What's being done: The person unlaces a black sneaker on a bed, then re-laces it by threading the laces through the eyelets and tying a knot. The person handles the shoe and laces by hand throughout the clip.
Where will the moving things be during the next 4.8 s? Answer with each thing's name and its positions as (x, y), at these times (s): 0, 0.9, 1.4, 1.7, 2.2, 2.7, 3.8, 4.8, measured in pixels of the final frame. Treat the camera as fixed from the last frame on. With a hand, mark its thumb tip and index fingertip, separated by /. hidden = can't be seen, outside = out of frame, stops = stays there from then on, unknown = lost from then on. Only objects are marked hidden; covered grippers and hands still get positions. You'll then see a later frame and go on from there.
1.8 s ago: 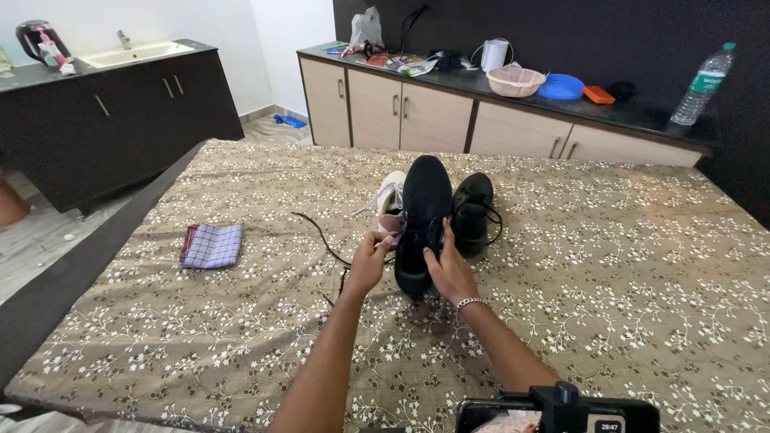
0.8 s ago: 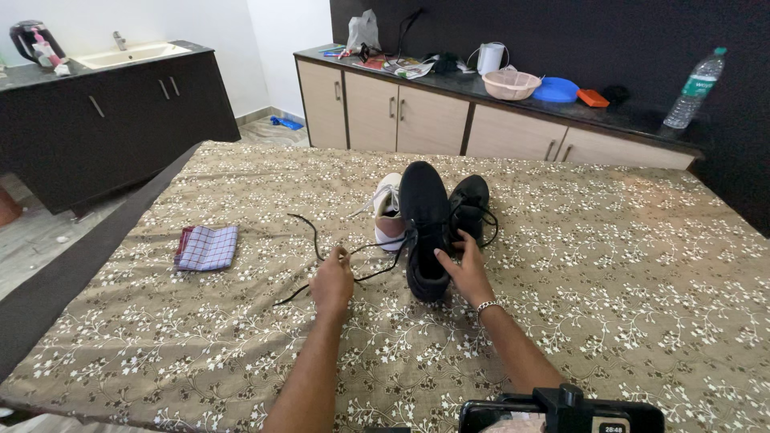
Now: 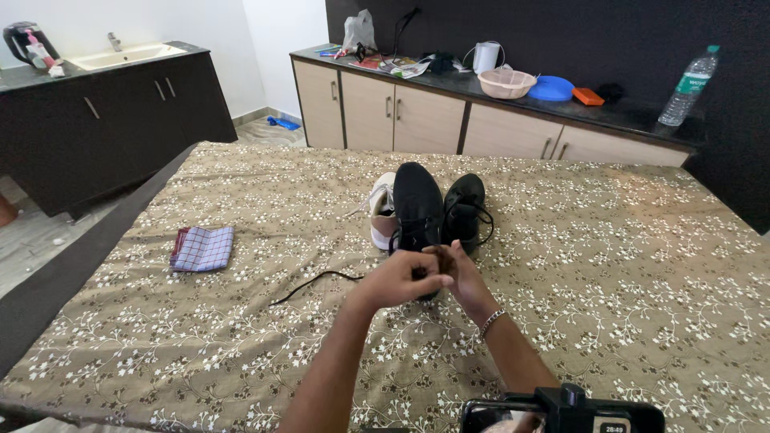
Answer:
black sneaker: (417, 226) (417, 226) (417, 226) (417, 226) (420, 231) (421, 230) (416, 301) (416, 302)
black shoelace: (391, 250) (388, 259) (394, 246) (404, 256) (409, 246) (415, 245) (365, 308) (367, 307)
left hand: (442, 282)/(422, 287) (390, 284)/(381, 291) (409, 266)/(401, 256) (427, 270)/(427, 257) (412, 246)/(410, 239) (414, 251)/(413, 245) (424, 281)/(420, 276) (427, 277)/(420, 274)
right hand: (456, 244)/(429, 254) (493, 237)/(486, 230) (448, 249)/(440, 248) (421, 276)/(423, 270) (426, 251)/(438, 236) (428, 247)/(438, 237) (438, 278)/(438, 273) (437, 280)/(436, 274)

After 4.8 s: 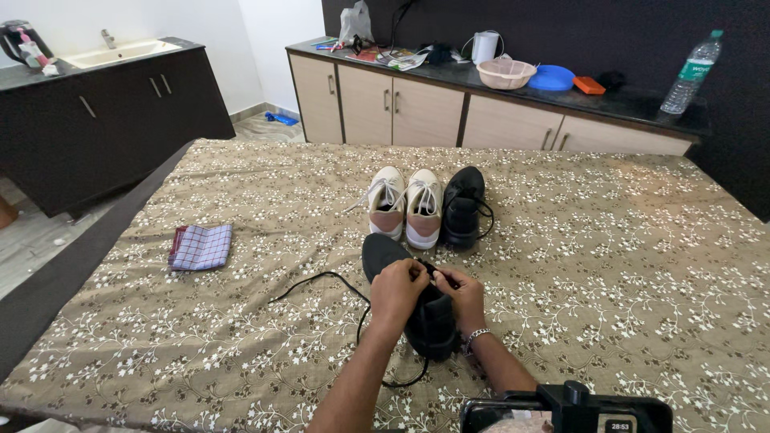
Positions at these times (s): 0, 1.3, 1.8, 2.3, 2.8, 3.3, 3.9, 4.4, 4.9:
black shoelace: (366, 304) (405, 278) (404, 279) (410, 275) (420, 274) (411, 277) (420, 275) (419, 272) (427, 272)
left hand: (425, 273)/(419, 270) (372, 267)/(364, 268) (381, 282)/(375, 289) (383, 287)/(383, 305) (377, 283)/(374, 290) (378, 286)/(378, 291) (365, 283)/(359, 294) (372, 276)/(366, 283) (408, 292)/(373, 265)
right hand: (436, 275)/(435, 270) (491, 262)/(483, 261) (463, 266)/(472, 250) (446, 265)/(444, 263) (518, 254)/(512, 256) (435, 284)/(432, 273) (495, 260)/(489, 266) (458, 266)/(463, 255) (434, 280)/(433, 267)

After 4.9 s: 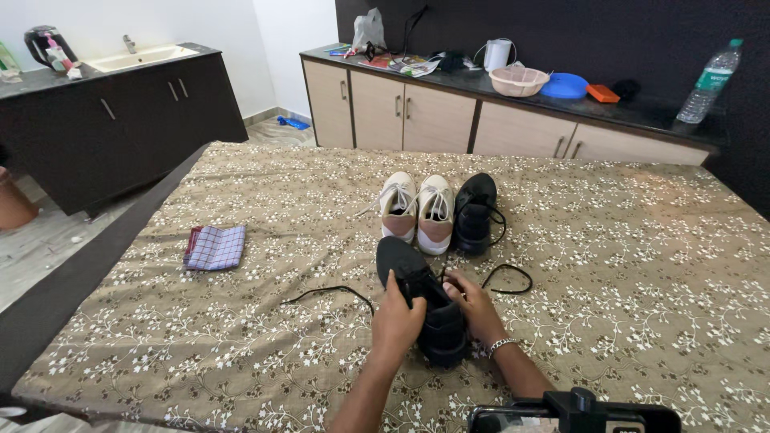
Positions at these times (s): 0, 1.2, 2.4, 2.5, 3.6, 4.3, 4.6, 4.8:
black sneaker: (423, 300) (420, 222) stops
black shoelace: (439, 278) (442, 258) (426, 264) (427, 265) (427, 261) (415, 248) (403, 238) (399, 238)
left hand: (420, 298)/(386, 269) (409, 239)/(393, 216) (398, 274)/(397, 281) (405, 274)/(403, 276) (412, 265)/(409, 258) (407, 250)/(396, 241) (399, 243)/(391, 235) (399, 241)/(388, 227)
right hand: (446, 286)/(446, 273) (446, 294)/(448, 292) (481, 249)/(489, 247) (466, 255)/(476, 246) (439, 265)/(440, 246) (422, 253)/(417, 241) (410, 240)/(412, 232) (402, 241)/(405, 231)

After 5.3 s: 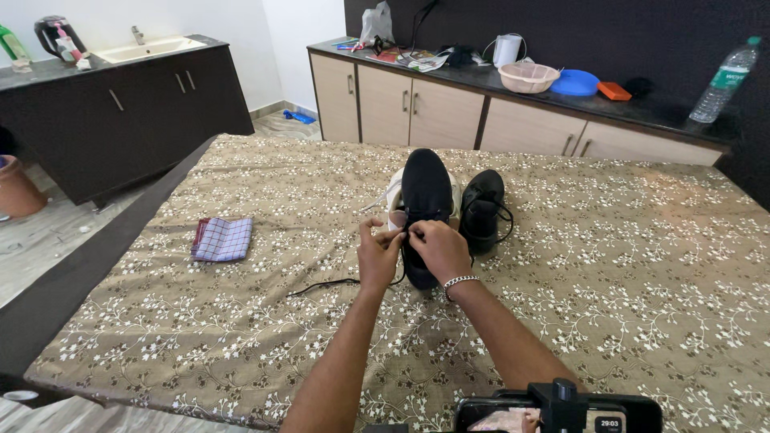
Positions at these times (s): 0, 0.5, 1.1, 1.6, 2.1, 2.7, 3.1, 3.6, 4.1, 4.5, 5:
black shoelace: (405, 232) (406, 233) (404, 233) (402, 241) (392, 233) (391, 243) (389, 246) (381, 256) (394, 257) (383, 255) (390, 270)
left hand: (401, 233)/(381, 225) (402, 234)/(382, 227) (400, 234)/(382, 228) (399, 236)/(379, 225) (378, 232)/(367, 232) (390, 254)/(391, 254) (370, 259)/(379, 257) (334, 260)/(342, 264) (400, 268)/(401, 274) (359, 268)/(362, 271) (370, 270)/(371, 277)
right hand: (410, 235)/(413, 231) (412, 235)/(414, 232) (408, 237)/(412, 234) (407, 238)/(415, 231) (413, 288)/(427, 263) (425, 282)/(438, 259) (424, 283)/(439, 266) (424, 286)/(440, 267) (425, 285)/(443, 267) stops

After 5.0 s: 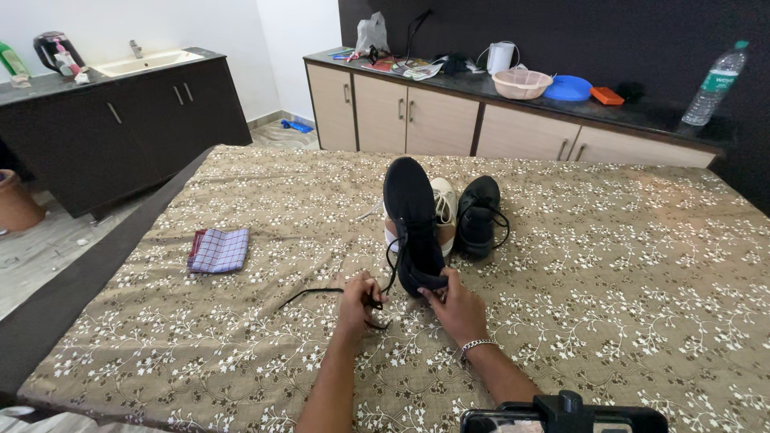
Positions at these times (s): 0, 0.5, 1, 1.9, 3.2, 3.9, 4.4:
black shoelace: (387, 279) (392, 276) (383, 284) (383, 273) (426, 242) stops
left hand: (367, 279)/(368, 286) (398, 290)/(400, 303) (321, 291)/(307, 282) (362, 277)/(368, 267) (423, 243)/(420, 238) (421, 246)/(418, 242) (426, 243)/(426, 238)
right hand: (422, 291)/(443, 272) (424, 292)/(443, 272) (423, 293)/(441, 272) (437, 263)/(431, 269) (431, 243)/(437, 233) stops

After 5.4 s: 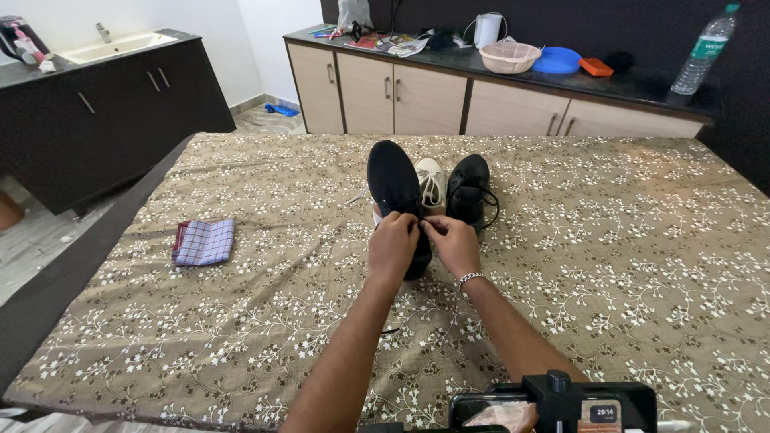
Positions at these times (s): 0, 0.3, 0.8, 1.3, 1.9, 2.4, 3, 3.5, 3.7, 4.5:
black shoelace: (420, 221) (424, 221) (426, 221) (401, 218) (410, 219) (411, 220) (414, 217) (419, 219) (409, 219) (404, 225)
left hand: (416, 223)/(414, 221) (418, 220)/(418, 220) (425, 223)/(419, 216) (407, 238)/(367, 218) (398, 246)/(377, 213) (404, 243)/(375, 232) (400, 240)/(380, 239) (398, 237)/(386, 250) (380, 231)/(385, 240) (357, 224)/(359, 230)
right hand: (424, 222)/(427, 218) (428, 222)/(431, 219) (433, 222)/(431, 221) (457, 214)/(457, 213) (445, 224)/(445, 224) (450, 235)/(455, 214) (451, 223)/(451, 219) (488, 226)/(493, 223) (454, 232)/(457, 240) (458, 219)/(445, 221)

